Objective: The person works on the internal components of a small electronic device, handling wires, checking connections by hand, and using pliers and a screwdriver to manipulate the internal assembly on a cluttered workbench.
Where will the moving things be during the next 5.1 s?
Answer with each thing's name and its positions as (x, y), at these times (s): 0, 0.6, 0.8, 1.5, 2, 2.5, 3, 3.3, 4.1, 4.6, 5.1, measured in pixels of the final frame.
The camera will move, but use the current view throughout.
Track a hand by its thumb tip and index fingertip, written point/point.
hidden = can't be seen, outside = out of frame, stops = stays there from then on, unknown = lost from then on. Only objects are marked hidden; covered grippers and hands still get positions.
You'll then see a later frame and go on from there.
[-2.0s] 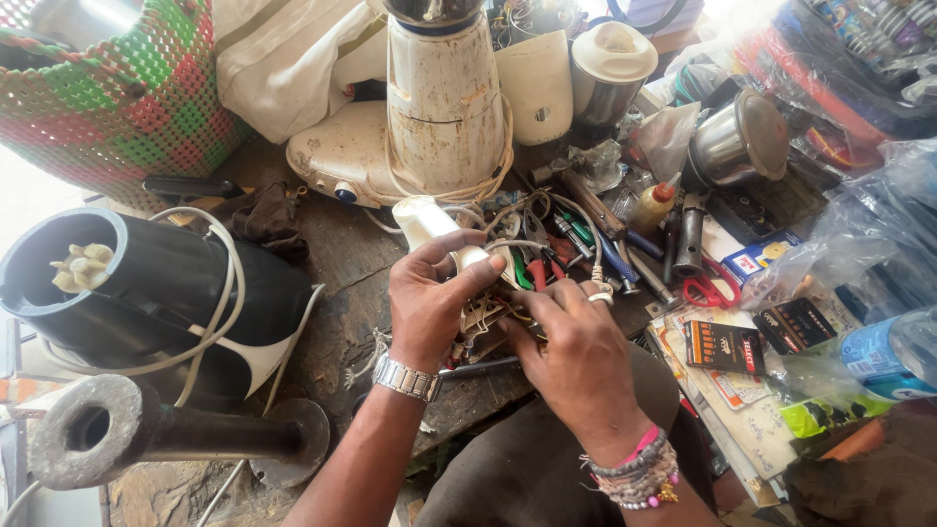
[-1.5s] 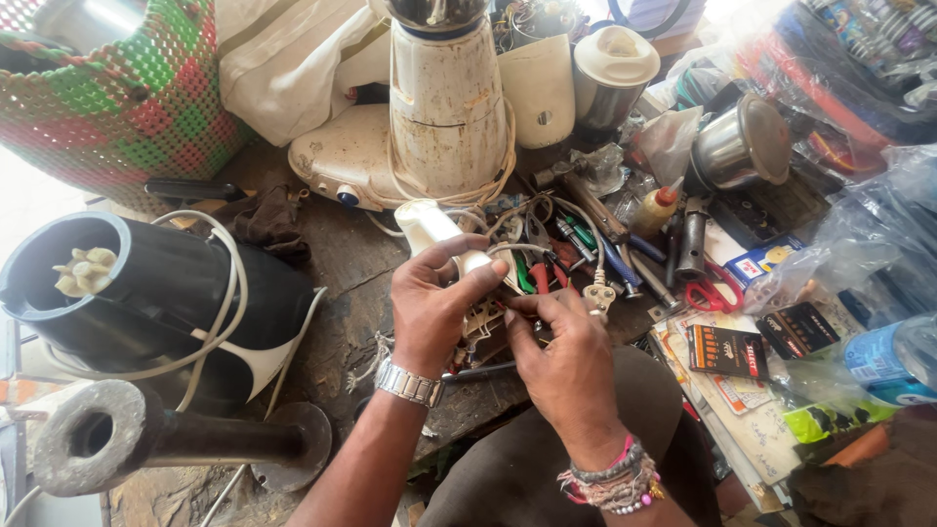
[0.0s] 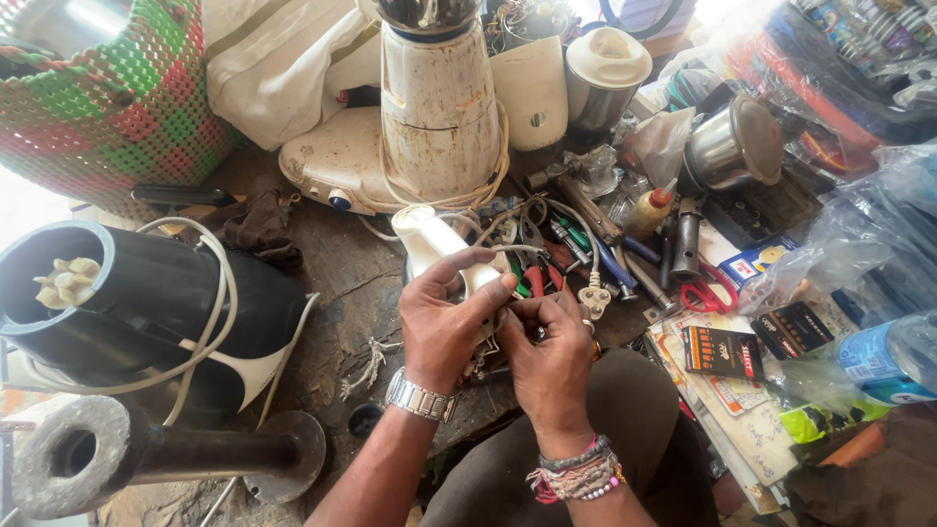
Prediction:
right hand: (502, 310)/(508, 312) (515, 320)/(524, 326) (508, 316)/(522, 317) (536, 333)/(533, 334) (539, 336)/(538, 337) (498, 358)/(518, 333) (515, 331)/(521, 320) (499, 329)/(506, 320) (513, 324)/(522, 314) (525, 344)/(532, 333) (504, 326)/(519, 317)

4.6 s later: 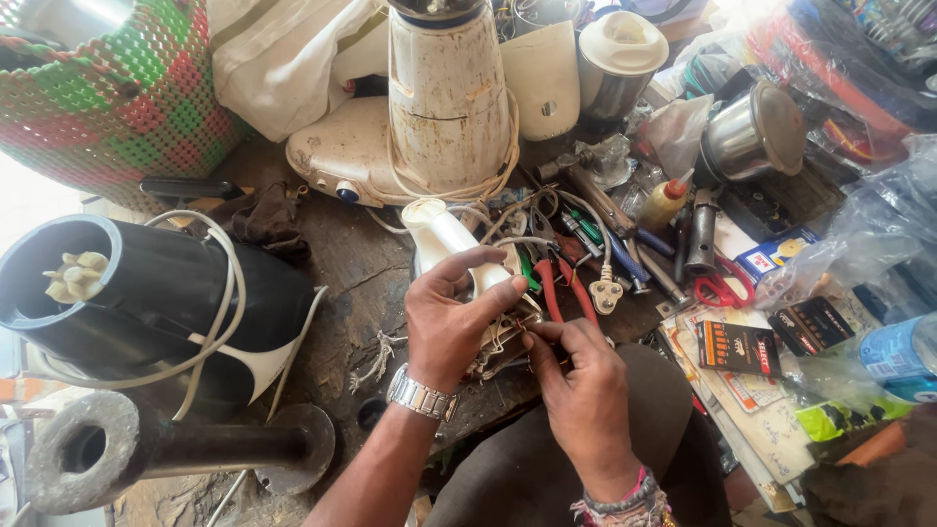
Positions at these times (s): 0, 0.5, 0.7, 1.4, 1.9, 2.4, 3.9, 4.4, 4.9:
left hand: (515, 284)/(498, 256) (517, 286)/(500, 258) (512, 287)/(498, 259) (515, 289)/(501, 260) (516, 288)/(502, 261) (516, 289)/(501, 261) (512, 286)/(497, 258) (516, 295)/(499, 265) (516, 303)/(498, 272)
right hand: (529, 339)/(536, 329) (509, 321)/(524, 312) (496, 335)/(505, 324) (513, 352)/(525, 354) (522, 345)/(532, 344) (520, 337)/(529, 326) (521, 337)/(537, 337) (518, 352)/(534, 356) (512, 327)/(528, 328)

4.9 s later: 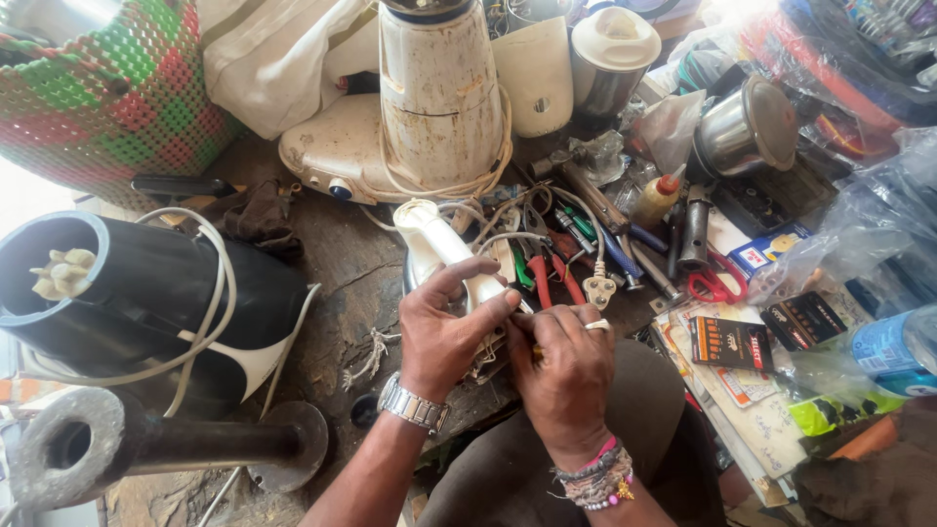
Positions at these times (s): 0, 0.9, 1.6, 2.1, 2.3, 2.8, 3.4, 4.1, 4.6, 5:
right hand: (506, 322)/(521, 323) (508, 357)/(520, 358) (510, 344)/(517, 328) (515, 335)/(517, 322) (501, 345)/(518, 325) (507, 342)/(516, 331) (500, 339)/(522, 331) (525, 336)/(520, 324) (524, 337)/(528, 326) (528, 358)/(514, 342)

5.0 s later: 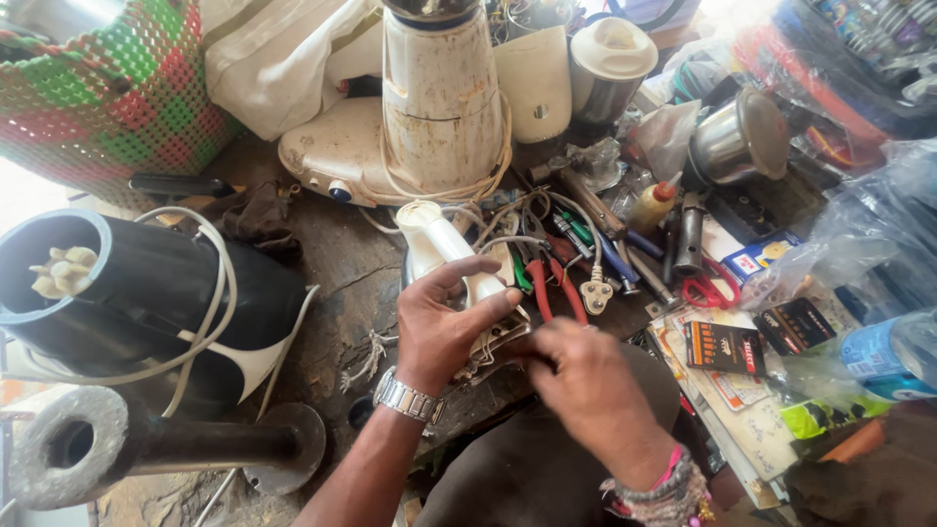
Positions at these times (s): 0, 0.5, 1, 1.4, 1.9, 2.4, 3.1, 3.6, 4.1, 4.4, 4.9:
white electric clothes iron: (454, 268) (451, 270) (453, 271) (457, 272) (454, 263) (425, 268) (391, 267) (388, 273) (378, 255) (382, 258) (383, 262)
grey power cord with three-pin plug: (518, 239) (518, 239) (518, 239) (518, 239) (518, 239) (518, 239) (509, 249) (513, 239) (488, 243) (505, 242) (506, 241)
left hand: (510, 295)/(495, 265) (508, 302)/(493, 268) (507, 293)/(489, 263) (517, 295)/(497, 262) (513, 281)/(495, 254) (460, 284)/(449, 253) (395, 282)/(389, 250) (420, 320)/(414, 287) (384, 258)/(377, 228) (398, 277)/(388, 245) (405, 286)/(397, 252)
right hand: (529, 362)/(515, 346) (529, 345)/(524, 327) (502, 362)/(504, 350) (502, 376)/(509, 375) (509, 382)/(530, 390) (585, 397)/(574, 388) (510, 336)/(483, 315) (540, 283)/(533, 265) (465, 341)/(460, 338) (448, 346)/(433, 341) (468, 323)/(459, 317)

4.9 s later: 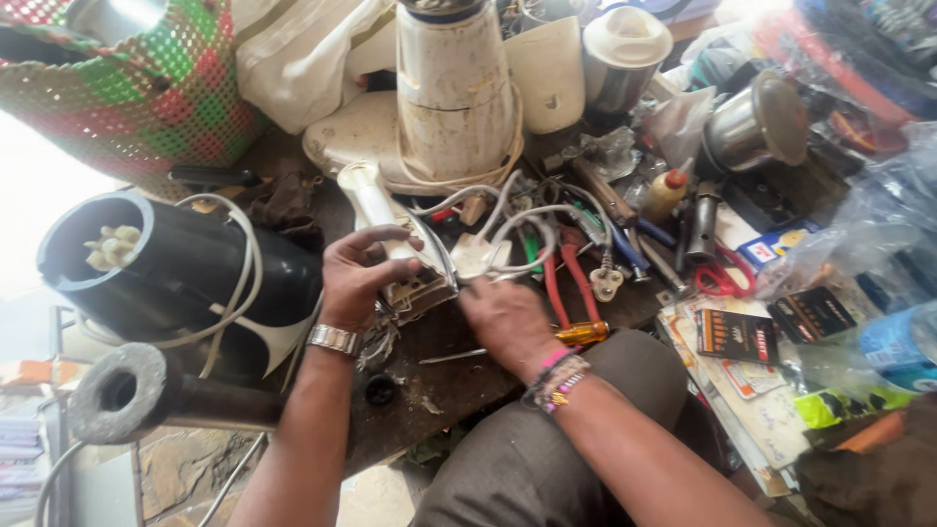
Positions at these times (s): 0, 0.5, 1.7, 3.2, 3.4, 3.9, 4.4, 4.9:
grey power cord with three-pin plug: (512, 221) (523, 225) (528, 227) (519, 240) (523, 237) (531, 232) stops
left hand: (415, 265)/(408, 233) (432, 288)/(418, 244) (502, 290)/(499, 281) (513, 298)/(525, 286) (512, 297)/(524, 286) (507, 291)/(519, 283) stops
right hand: (477, 304)/(468, 298) (534, 282)/(528, 270) (571, 296)/(547, 259) (551, 284)/(543, 280) (541, 285)/(542, 277) (539, 286)/(534, 272) (540, 285)/(536, 273) (533, 291)/(527, 277)

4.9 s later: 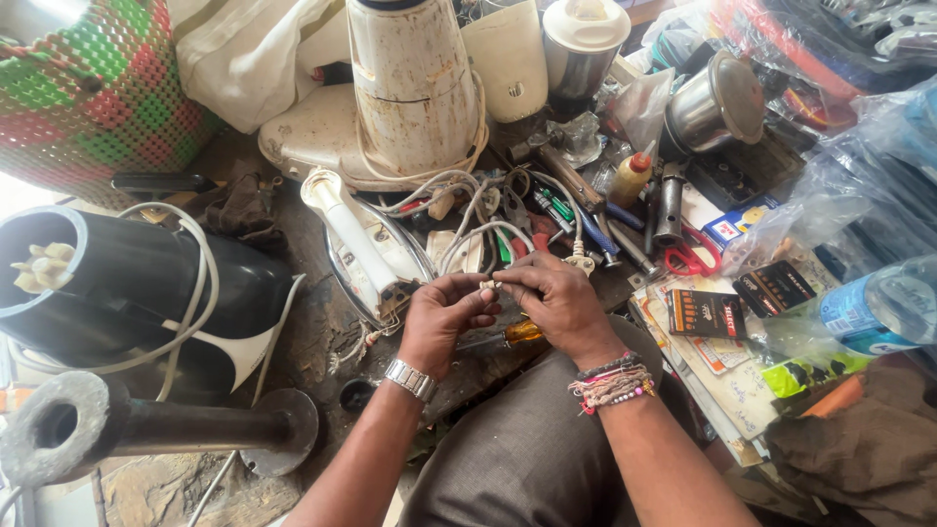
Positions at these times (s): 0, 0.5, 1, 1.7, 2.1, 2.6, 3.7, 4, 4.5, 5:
grey power cord with three-pin plug: (493, 225) (492, 232) (489, 229) (489, 229) (485, 233) (483, 229) (481, 254) (483, 255) (489, 238) (487, 233)
left hand: (485, 292)/(489, 281) (480, 289)/(487, 282) (493, 295)/(495, 280) (472, 286)/(472, 288) (473, 289)/(472, 289) (478, 303)/(475, 303) (476, 309)/(474, 294) (480, 308)/(477, 296) (449, 278)/(447, 238) (380, 247)/(333, 219)
right hand: (505, 287)/(499, 273) (502, 291)/(497, 277) (503, 298)/(503, 248) (501, 289)/(490, 263) (500, 287)/(488, 267) (504, 287)/(491, 267) (507, 287)/(492, 283) (507, 292)/(490, 287) (514, 283)/(508, 277) (516, 292)/(504, 280)

